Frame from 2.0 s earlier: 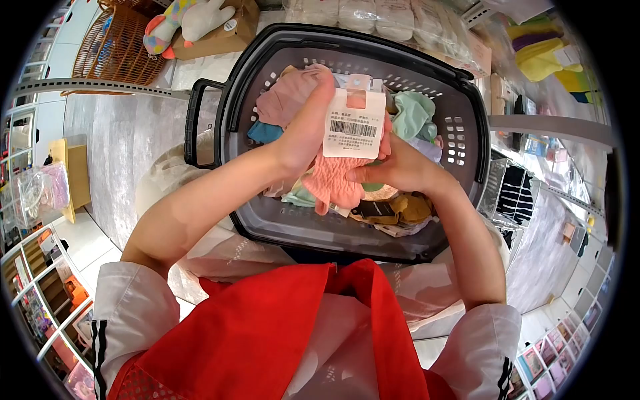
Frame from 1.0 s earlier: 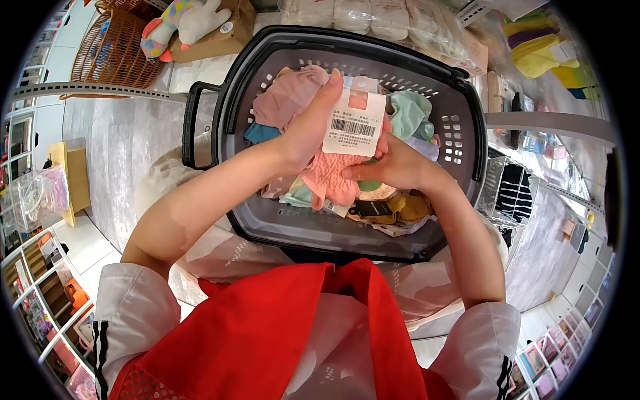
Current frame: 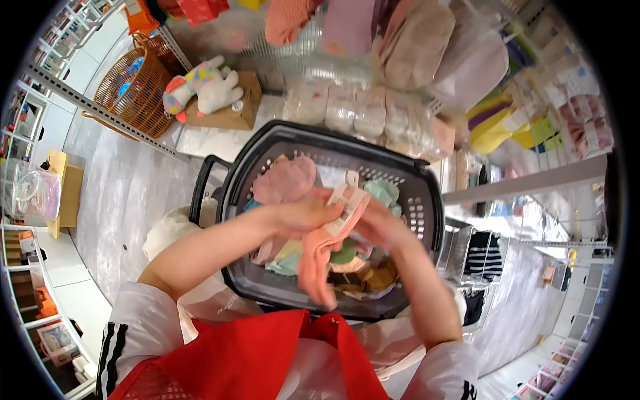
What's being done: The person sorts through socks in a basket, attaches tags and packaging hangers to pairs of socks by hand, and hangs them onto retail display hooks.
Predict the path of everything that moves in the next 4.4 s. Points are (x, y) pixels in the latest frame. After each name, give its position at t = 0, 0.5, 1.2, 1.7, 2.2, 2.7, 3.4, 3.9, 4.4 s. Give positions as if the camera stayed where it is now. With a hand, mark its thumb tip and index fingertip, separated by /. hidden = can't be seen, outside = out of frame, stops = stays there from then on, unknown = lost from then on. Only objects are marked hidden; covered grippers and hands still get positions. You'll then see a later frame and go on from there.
coral pink socks with white label: (324, 240) (348, 177) (253, 32) (222, 32) (222, 38) (227, 37) (252, 40) (268, 9) outside
left hand: (344, 204)/(354, 215) (336, 182)/(354, 190) (271, 97)/(290, 101) (223, 77)/(237, 72) (223, 79)/(251, 73) (210, 83)/(246, 69) (241, 84)/(263, 82) (252, 88)/(260, 93) (275, 99)/(278, 99)
right hand: (357, 203)/(329, 194) (393, 153)/(403, 135) outside outside outside outside outside outside outside

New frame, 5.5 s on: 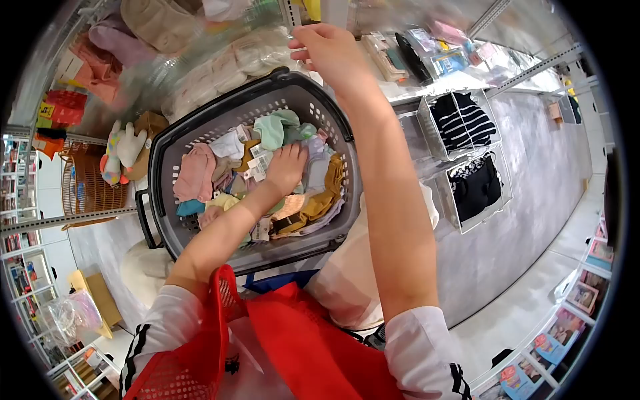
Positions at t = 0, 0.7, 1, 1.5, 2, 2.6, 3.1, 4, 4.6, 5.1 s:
lavender socks with white label: (309, 157) (202, 149) (181, 129) (210, 140) (204, 175) (204, 173) (212, 182) (197, 170) (211, 188) (196, 171)
left hand: (300, 168)/(305, 153) (182, 147)/(186, 136) (149, 136)/(155, 123) (184, 162)/(183, 140) (182, 162)/(183, 157) (180, 159)/(184, 157) (201, 171)/(203, 169) (189, 165)/(185, 158) (196, 166)/(199, 166) (168, 152)/(175, 147)
right hand: (298, 31)/(295, 41) (204, 130)/(214, 135) (209, 132)/(217, 128) (221, 96)/(225, 92) (207, 119)/(209, 120) (207, 107)/(205, 114) (201, 123)/(201, 128) (202, 142)/(194, 140) (200, 136)/(200, 137) (193, 147)/(195, 146)

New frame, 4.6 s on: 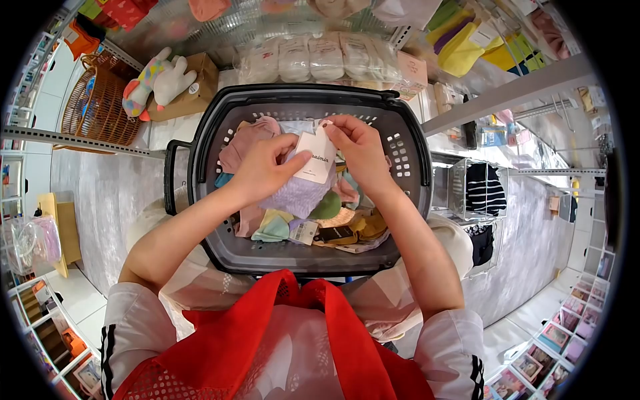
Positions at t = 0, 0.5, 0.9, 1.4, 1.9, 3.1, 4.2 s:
lavender socks with white label: (304, 183) (297, 159) (215, 43) outside (128, 22) (133, 40) (298, 189)
left hand: (307, 156)/(303, 155) (288, 126)/(292, 123) (175, 20)/(198, 13) outside (84, 9)/outside outside (306, 161)/(301, 155)
right hand: (329, 127)/(323, 127) (319, 135)/(312, 133) (308, 150)/(301, 149) (315, 145)/(308, 144) (314, 146)/(307, 146) (312, 148)/(306, 147) (317, 137)/(314, 135)

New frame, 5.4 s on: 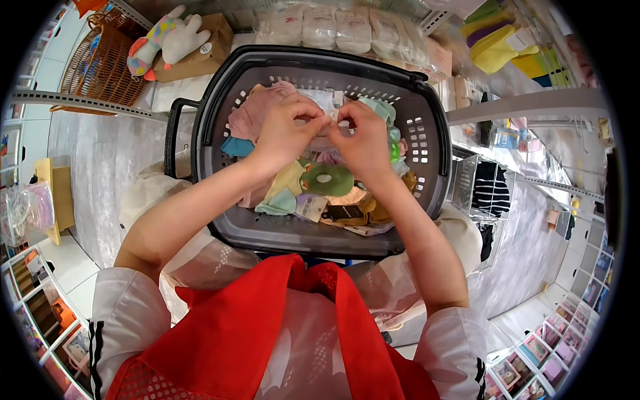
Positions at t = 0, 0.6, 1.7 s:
left hand: (324, 122)/(323, 120) (321, 108)/(322, 110) (324, 112)/(325, 107)

